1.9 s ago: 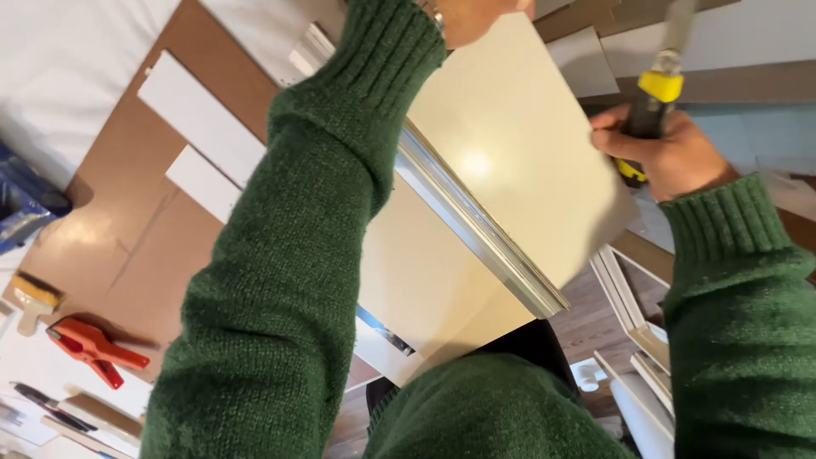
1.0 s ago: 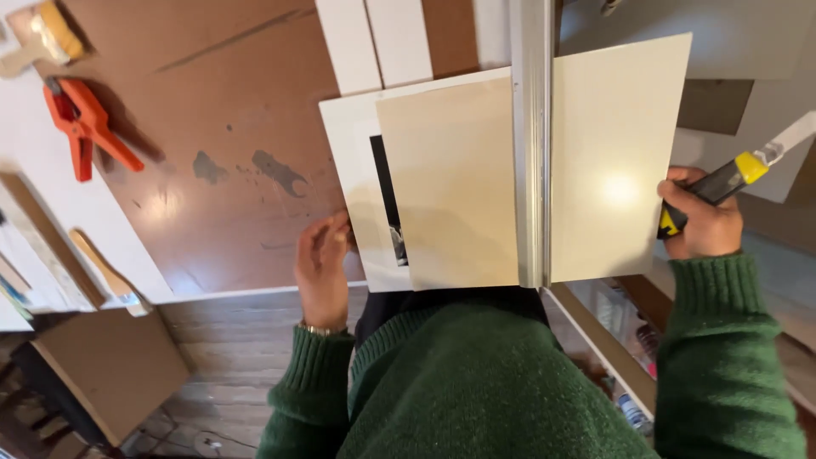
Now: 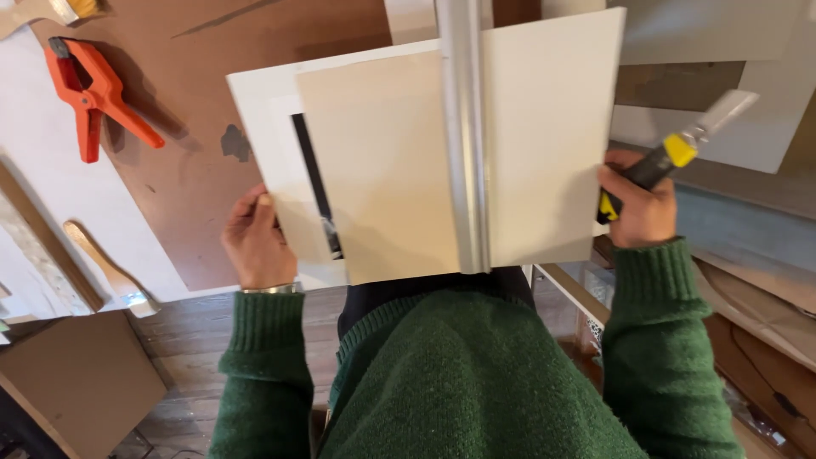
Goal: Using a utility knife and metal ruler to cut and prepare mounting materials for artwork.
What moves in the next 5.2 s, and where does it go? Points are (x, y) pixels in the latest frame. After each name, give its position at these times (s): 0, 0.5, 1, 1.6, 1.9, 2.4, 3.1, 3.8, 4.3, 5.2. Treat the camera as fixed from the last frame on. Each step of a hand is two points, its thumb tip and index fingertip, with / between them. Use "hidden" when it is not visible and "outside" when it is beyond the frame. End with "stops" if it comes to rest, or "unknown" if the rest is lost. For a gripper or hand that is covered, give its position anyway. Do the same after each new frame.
yellow and black utility knife: (659, 164) (632, 144) (632, 148) (637, 199) (616, 229) (620, 229) (613, 224) (659, 188) (471, 76) (458, 76)
long metal ruler: (464, 108) (451, 110) (455, 108) (459, 112) (457, 113) (461, 106) (472, 80) (453, 87) (441, 75) (441, 75)
white mounting board with black-and-white photo: (433, 156) (419, 149) (419, 151) (414, 153) (405, 149) (407, 139) (403, 136) (396, 140) stops
beige paper sheet: (385, 166) (379, 161) (376, 161) (380, 156) (358, 157) (359, 160) (353, 184) (348, 152) stops
left hand: (266, 197)/(271, 188) (266, 195)/(270, 185) (265, 191)/(275, 182) (423, 131)/(419, 99) (463, 135)/(457, 79) (453, 138)/(455, 91) (460, 130)/(462, 100) (441, 137)/(433, 71) (450, 136)/(437, 66) (444, 130)/(432, 68)
right hand: (606, 174)/(610, 160) (586, 160)/(588, 152) (589, 160)/(591, 152) (598, 198)/(591, 199) (579, 227)/(578, 226) (585, 223)/(591, 216) (585, 217)/(589, 210) (636, 205)/(669, 184) (471, 124)/(493, 64) (461, 120)/(473, 59)

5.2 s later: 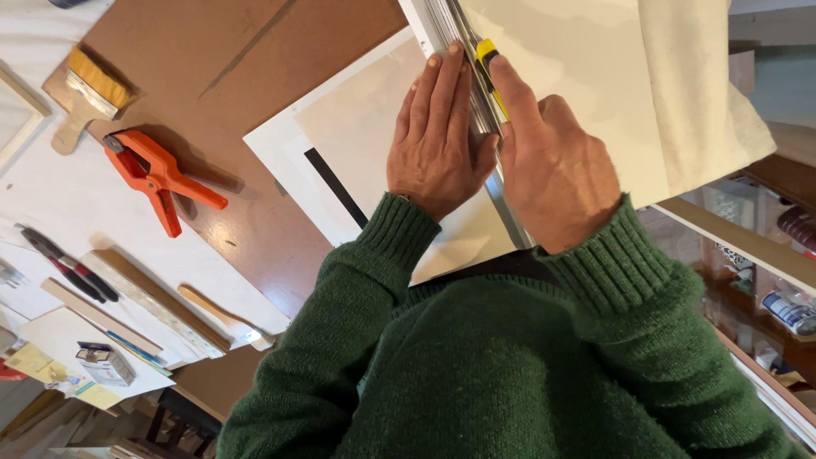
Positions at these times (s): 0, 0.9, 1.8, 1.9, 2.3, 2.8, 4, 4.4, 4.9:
yellow and black utility knife: (491, 79) (490, 89) (624, 123) (667, 99) (703, 77) (642, 57) (491, 102) (530, 187) (602, 223)
right hand: (504, 129)/(506, 55) (502, 135)/(500, 68) (593, 169)/(630, 117) (626, 142)/(679, 122) (656, 112)/(695, 99) (632, 95)/(681, 49) (506, 141)/(500, 72) (542, 221)/(537, 165) (600, 233)/(610, 247)

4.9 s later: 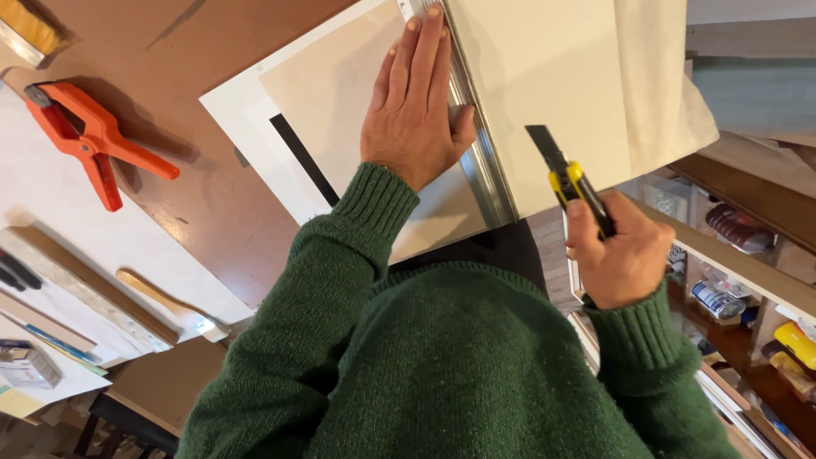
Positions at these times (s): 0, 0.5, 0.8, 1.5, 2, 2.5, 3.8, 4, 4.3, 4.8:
yellow and black utility knife: (575, 191) (502, 96) (438, 24) (435, 11) (663, 93) (692, 77) (723, 139) (475, 239) (299, 337) (299, 322)
narrow white board offcut: hidden hidden hidden hidden hidden (550, 85) (532, 100) (363, 199) (267, 283) (76, 342)
left hand: (462, 109)/(436, 35) (460, 108)/(433, 32) (457, 103)/(432, 31) (459, 105)/(433, 32) (459, 110)/(433, 33) (461, 110)/(435, 37) (432, 195)/(429, 142) (328, 245)/(332, 213) (258, 298)/(259, 278) (141, 347)/(147, 343)
right hand: (574, 200)/(581, 216) (518, 124)/(540, 73) (475, 62)/outside (469, 61)/outside (606, 132)/(647, 126) (632, 116)/(651, 106) (648, 137)/(679, 118) (483, 204)/(501, 189) (366, 274)/(375, 260) (371, 269)/(377, 260)

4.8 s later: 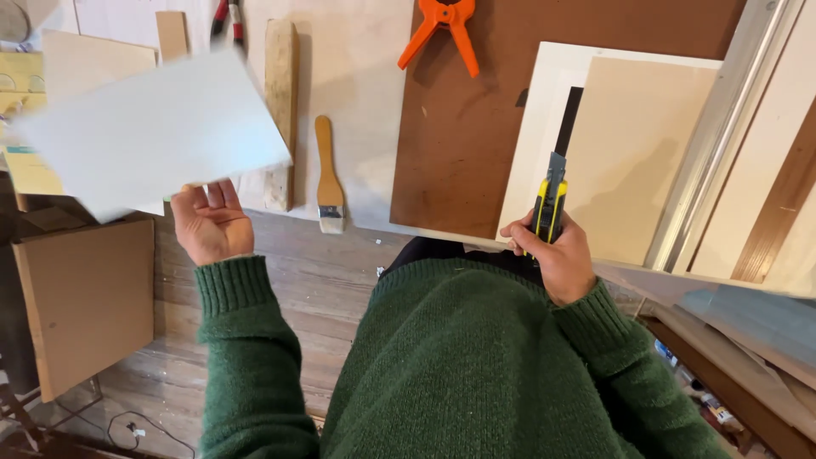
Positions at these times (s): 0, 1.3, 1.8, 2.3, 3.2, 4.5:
yellow and black utility knife: (549, 207) (548, 225) (538, 216) (338, 100) (350, 76) (350, 76)
long metal ruler: (719, 128) (719, 128) (719, 128) (719, 128) (745, 116) outside
narrow white board offcut: (156, 130) (154, 116) (167, 101) stops
left hand: (190, 185)/(196, 186) (179, 144)/(197, 126) (462, 182)/(485, 180) (335, 109)/(318, 90) (635, 222)/(663, 199) (535, 287)/(532, 275)
right hand: (517, 228)/(523, 224) (517, 235)/(521, 233) (517, 217)/(501, 216) (477, 248)/(479, 231) (680, 206)/(697, 212) outside

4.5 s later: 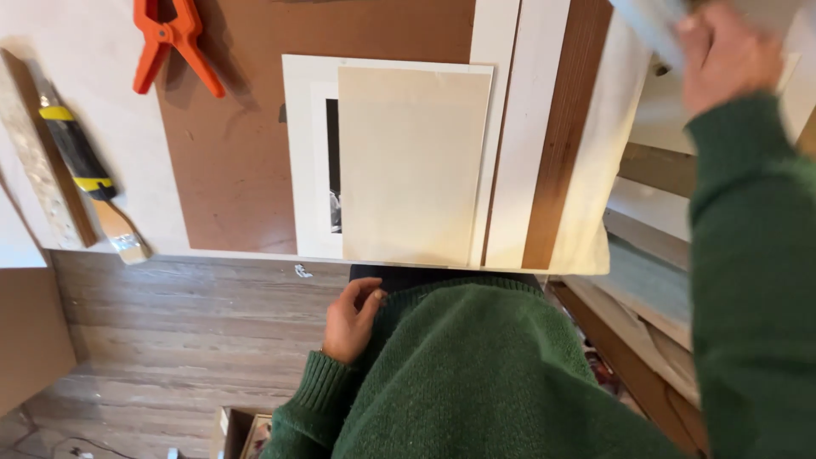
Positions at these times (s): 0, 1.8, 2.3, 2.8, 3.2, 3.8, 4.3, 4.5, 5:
white mounting board with black-and-white photo: (386, 162) (374, 162) (383, 108) (468, 135) (467, 135) (442, 132) (432, 136) stops
beige paper sheet: (411, 166) (399, 163) (383, 155) (442, 135) (440, 135) (419, 128) (409, 131) stops
left hand: (378, 293)/(377, 281) (358, 282)/(364, 262) (268, 136)/(275, 127) (453, 20)/(421, 32) (456, 30)/(438, 27) (309, 135)/(310, 108) (337, 194)/(340, 153) (339, 189)/(340, 150) (345, 222)/(354, 189)
right hand: (688, 20)/(701, 31) (407, 47)/(418, 55) (497, 182)/(498, 163) (434, 260)/(423, 249) (430, 252)/(417, 248) (428, 250)/(417, 248) (426, 247)/(414, 247) (426, 248)/(415, 249) (474, 244)/(473, 238)

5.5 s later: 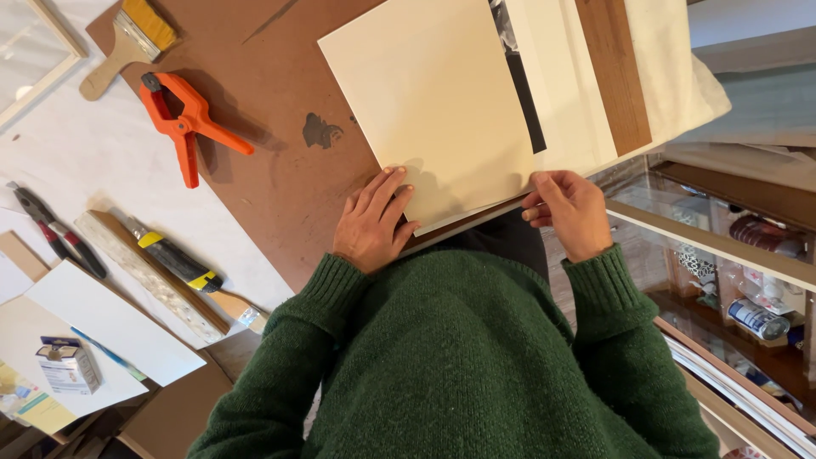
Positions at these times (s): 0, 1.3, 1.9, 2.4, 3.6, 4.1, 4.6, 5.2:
beige paper sheet: (431, 110) (430, 108) (433, 104) (403, 94) (332, 132) (325, 126) (288, 131) (250, 125)
left hand: (415, 223)/(408, 188) (421, 221)/(409, 185) (487, 200)/(487, 154) (445, 195)/(435, 179) (333, 224)/(334, 222) (320, 222)/(322, 221) (261, 217)/(265, 213) (191, 209)/(195, 210)
right hand: (543, 175)/(534, 182) (549, 169)/(531, 179) (539, 185)/(519, 193) (525, 181)/(522, 175) (551, 159)/(567, 119) stops

